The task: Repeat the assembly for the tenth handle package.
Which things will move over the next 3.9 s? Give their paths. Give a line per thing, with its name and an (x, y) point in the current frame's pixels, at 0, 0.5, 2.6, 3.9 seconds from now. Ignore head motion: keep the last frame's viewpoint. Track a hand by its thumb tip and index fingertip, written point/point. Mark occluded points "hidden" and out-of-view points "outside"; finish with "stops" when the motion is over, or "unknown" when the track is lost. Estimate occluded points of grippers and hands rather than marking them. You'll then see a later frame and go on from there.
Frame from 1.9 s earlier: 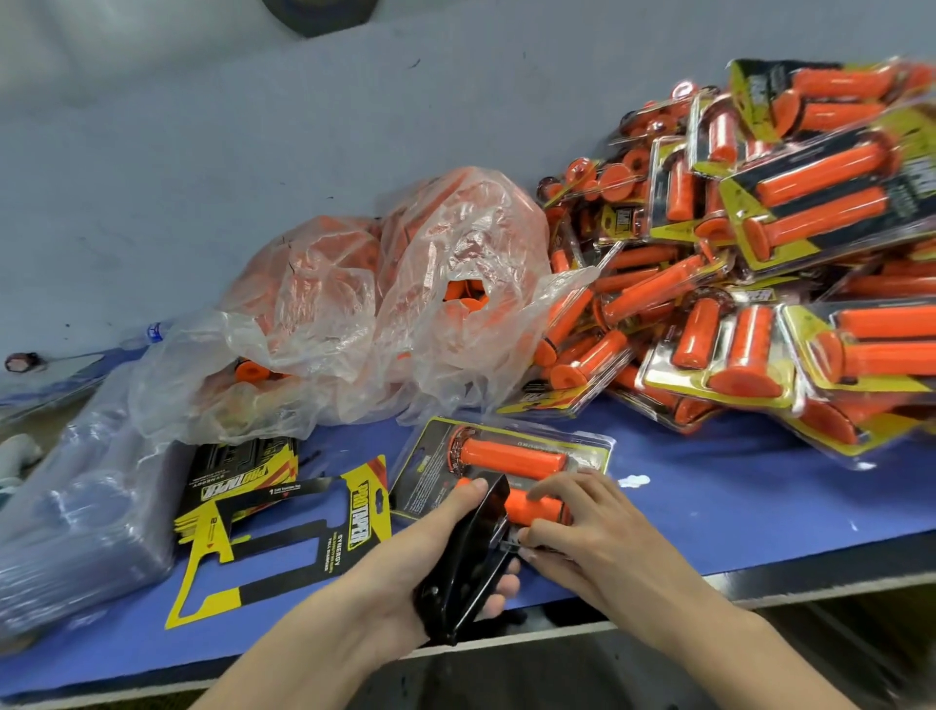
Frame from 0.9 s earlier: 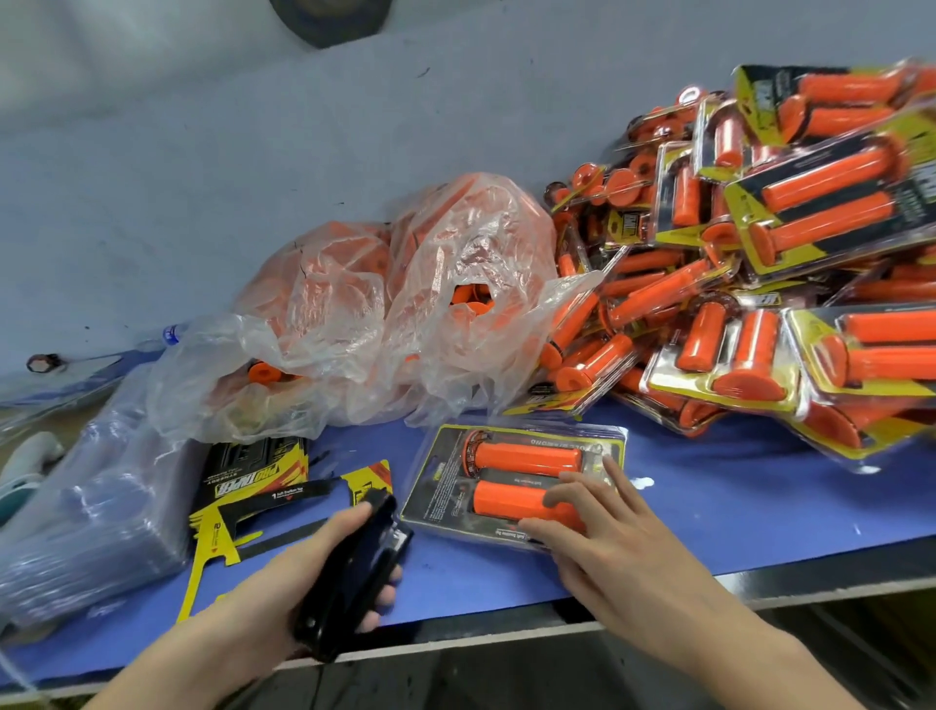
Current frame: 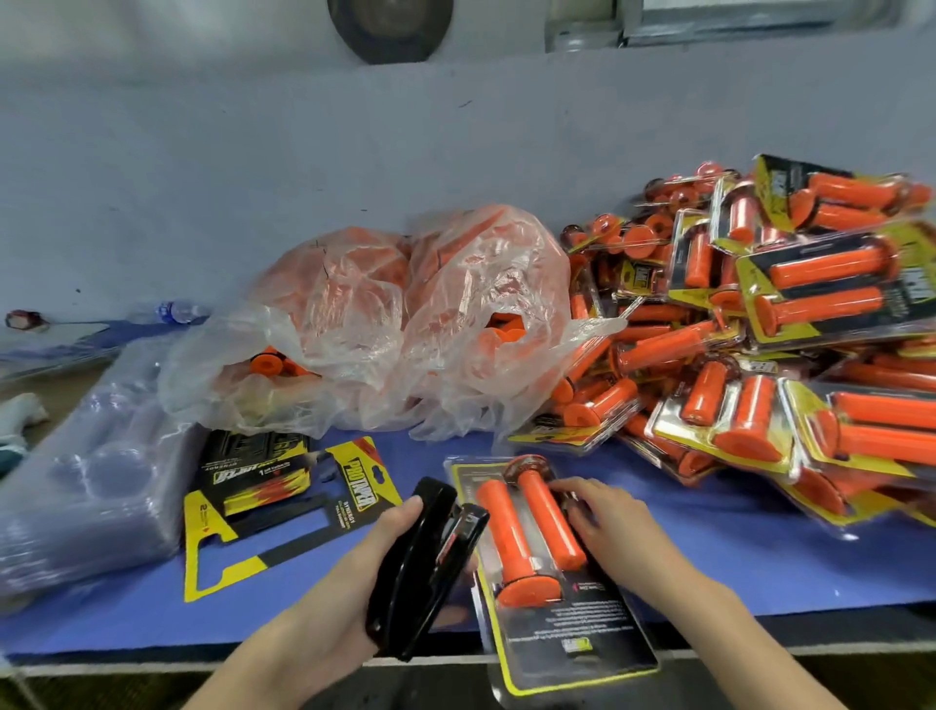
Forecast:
black stapler: (424, 568) (407, 561) hidden (389, 638)
blister package of two orange grips: (544, 571) (509, 564) (481, 526) (482, 520)
left hand: (405, 506)/(449, 534) (432, 510)/(437, 526) unknown
right hand: (568, 502)/(544, 480) (504, 484)/(477, 477) (522, 601)/(518, 592) (510, 604)/(528, 599)

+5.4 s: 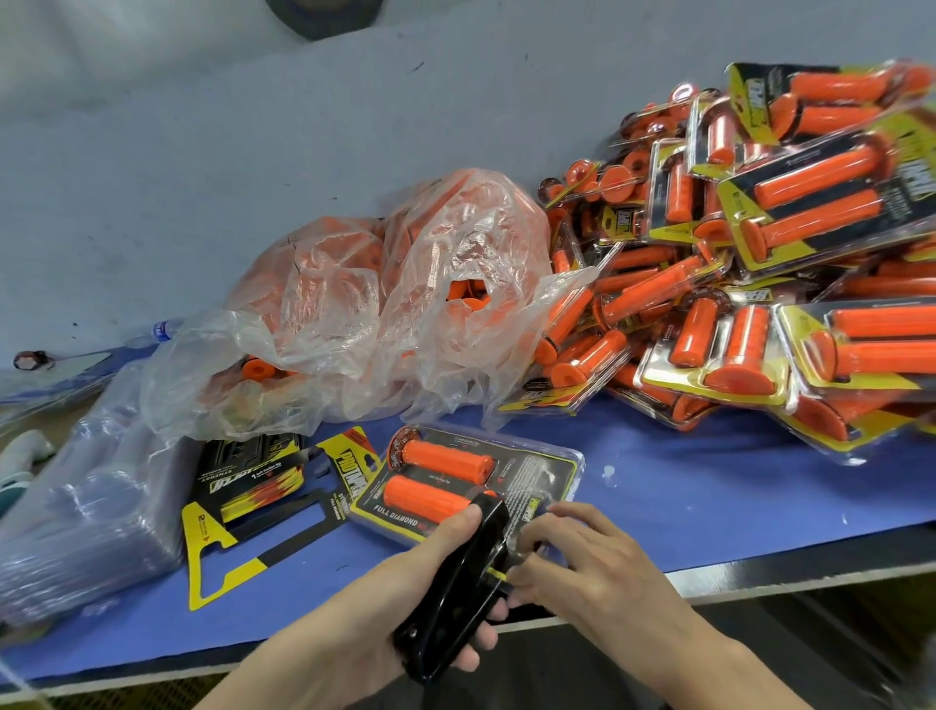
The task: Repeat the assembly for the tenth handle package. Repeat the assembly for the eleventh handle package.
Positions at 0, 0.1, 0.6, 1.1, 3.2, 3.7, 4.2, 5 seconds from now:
black stapler: (453, 590) (453, 589) (453, 603) (311, 582) hidden hidden (317, 546) (317, 546)
blister package of two orange grips: (465, 490) (467, 490) (471, 486) (472, 483) hidden (620, 125) stops
left hand: (487, 525)/(506, 590) (490, 515)/(508, 581) (503, 521)/(518, 600) (343, 519)/(326, 567) unknown
right hand: (517, 564)/(524, 570) (518, 570)/(520, 560) (514, 573)/(521, 567) (519, 570)/(510, 537) unknown

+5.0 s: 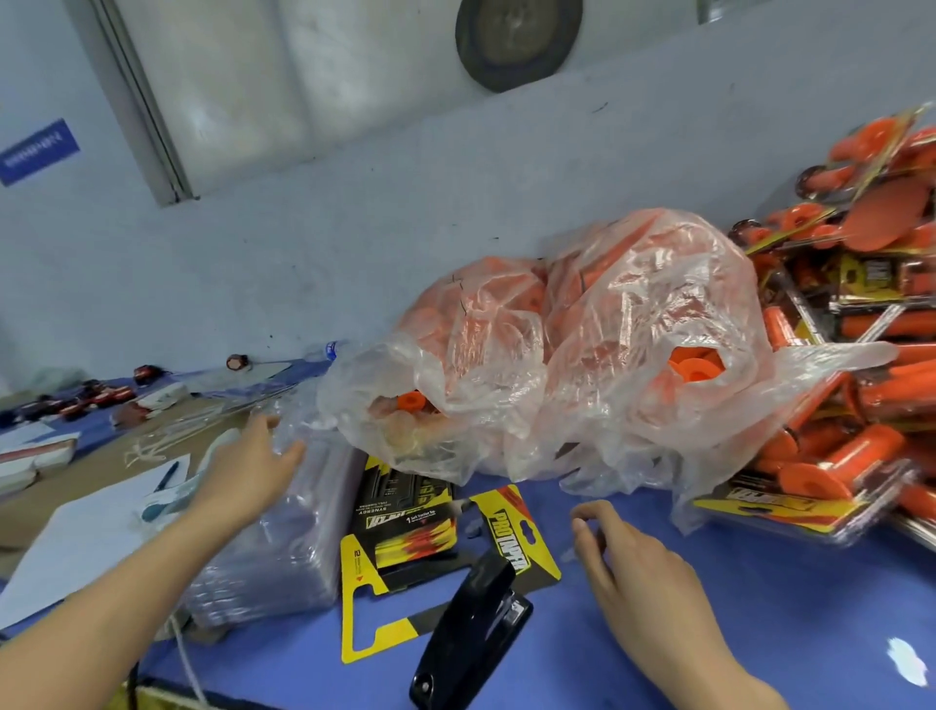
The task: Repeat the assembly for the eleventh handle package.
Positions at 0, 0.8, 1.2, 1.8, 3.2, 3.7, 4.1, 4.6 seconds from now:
clear plastic clamshell: (292, 461) (488, 553) (669, 630) (635, 607) (706, 648) stops
yellow and black insert card: (443, 568) (443, 568) (443, 568) (450, 563) (605, 341) (437, 370) (386, 365) (664, 569)
yellow and black insert card: hidden hidden hidden hidden (347, 348) (113, 406) (165, 491) (165, 491)
left hand: (303, 439)/(273, 417) (447, 392)/(510, 407) (516, 467)/(531, 491) (469, 489)/(470, 494) (247, 354)/(266, 355) (95, 433)/(108, 419) (293, 363)/(345, 404) (578, 501)/(589, 541)

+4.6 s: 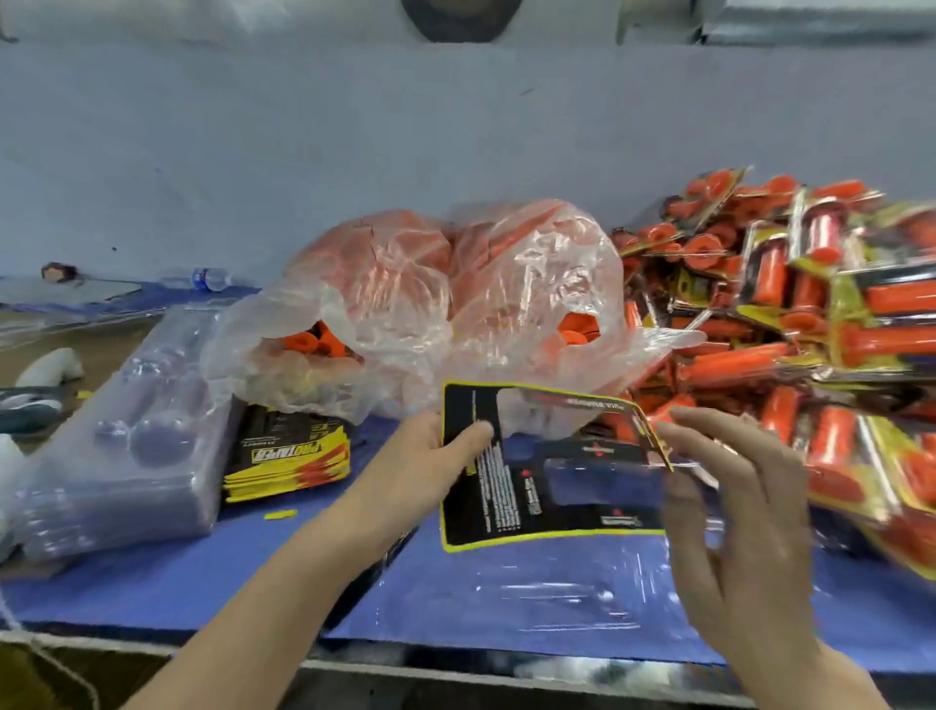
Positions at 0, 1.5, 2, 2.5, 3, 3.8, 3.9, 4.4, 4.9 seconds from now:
clear plastic clamshell: (563, 586) (563, 586) (565, 551) (564, 566) (571, 573) (540, 544) (541, 545) (562, 546) (567, 538)
yellow and black insert card: (556, 466) (573, 538) (583, 532) (579, 550) (583, 560) (561, 534) (561, 537) (575, 540) (575, 527)
left hand: (488, 425)/(493, 457) (501, 499)/(477, 471) (502, 473)/(495, 443) (475, 480)/(486, 451) (480, 494)/(502, 470) (701, 672)/(708, 644) (682, 668)/(706, 660) (581, 582)/(586, 536) (497, 557)/(506, 529)
right hand: (676, 471)/(663, 421) (686, 495)/(665, 483) (667, 518)/(659, 530) (669, 537)/(651, 534) (679, 535)/(675, 551) (676, 534)/(667, 526) (677, 535)/(667, 525) (685, 524)/(675, 506) (585, 484)/(568, 467)

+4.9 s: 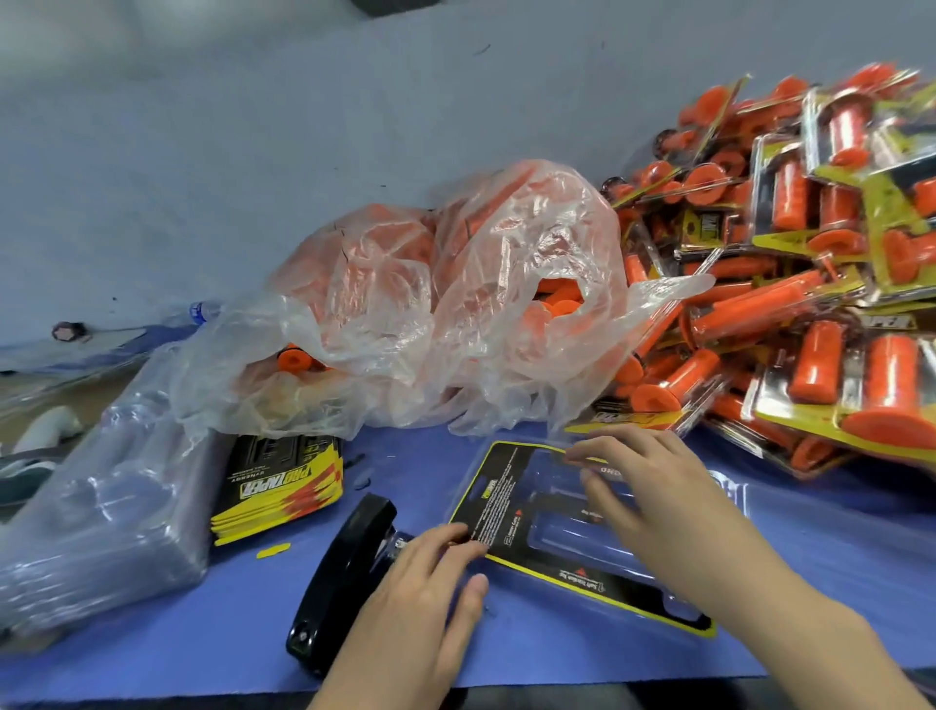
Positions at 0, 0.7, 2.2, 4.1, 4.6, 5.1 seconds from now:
clear plastic clamshell: (585, 530) (585, 505) (594, 532) (572, 482) (588, 497) (576, 498)
left hand: (490, 574)/(502, 537) (542, 308)/(520, 307) (535, 436)/(537, 458) unknown
right hand: (583, 475)/(564, 456) (644, 360)/(620, 351) (681, 440)/(665, 424) (623, 382)/(603, 382) (629, 380)/(610, 374) (703, 479)/(686, 449)

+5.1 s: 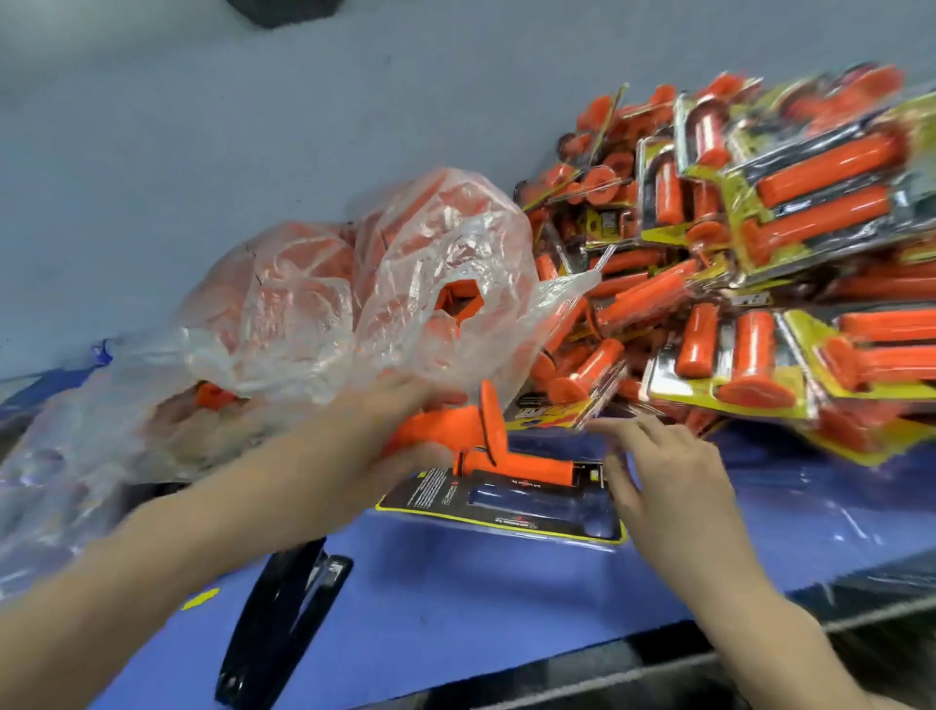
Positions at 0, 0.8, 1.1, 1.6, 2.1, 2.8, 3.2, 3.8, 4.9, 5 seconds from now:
clear plastic clamshell: (505, 495) (525, 493) (512, 492) (507, 505) (502, 505) (498, 578) (501, 548) (487, 536) (549, 569) (551, 567)
yellow and black insert card: (505, 495) (505, 495) (505, 495) (505, 499) (502, 497) (500, 558) (501, 537) (483, 529) (547, 561) (549, 559)
orange handlebar grip: (519, 468) (519, 468) (519, 468) (506, 469) (507, 467) (516, 513) (518, 505) (510, 499) (534, 513) (533, 521)
orange handlebar grip: (450, 427) (559, 492) (556, 510) (524, 522) (524, 522) (542, 597) (537, 576) (539, 560) (597, 534) (600, 536)
left hand: (447, 447)/(464, 393) (556, 508)/(582, 467) (570, 514)/(591, 466) (434, 584)/(438, 524) (406, 542)/(399, 468) (391, 614)/(379, 534) (451, 667)/(451, 600) (553, 599)/(569, 594) (464, 665)/(471, 666) (448, 649)/(452, 644)
right hand: (613, 461)/(596, 435) (649, 559)/(617, 514) (647, 554)/(626, 530) (573, 581)/(599, 543) (729, 606)/(735, 631) (701, 594)/(709, 608) (580, 657)/(563, 621) (615, 618)/(625, 615) (576, 630)/(553, 607) (557, 652)/(544, 629)

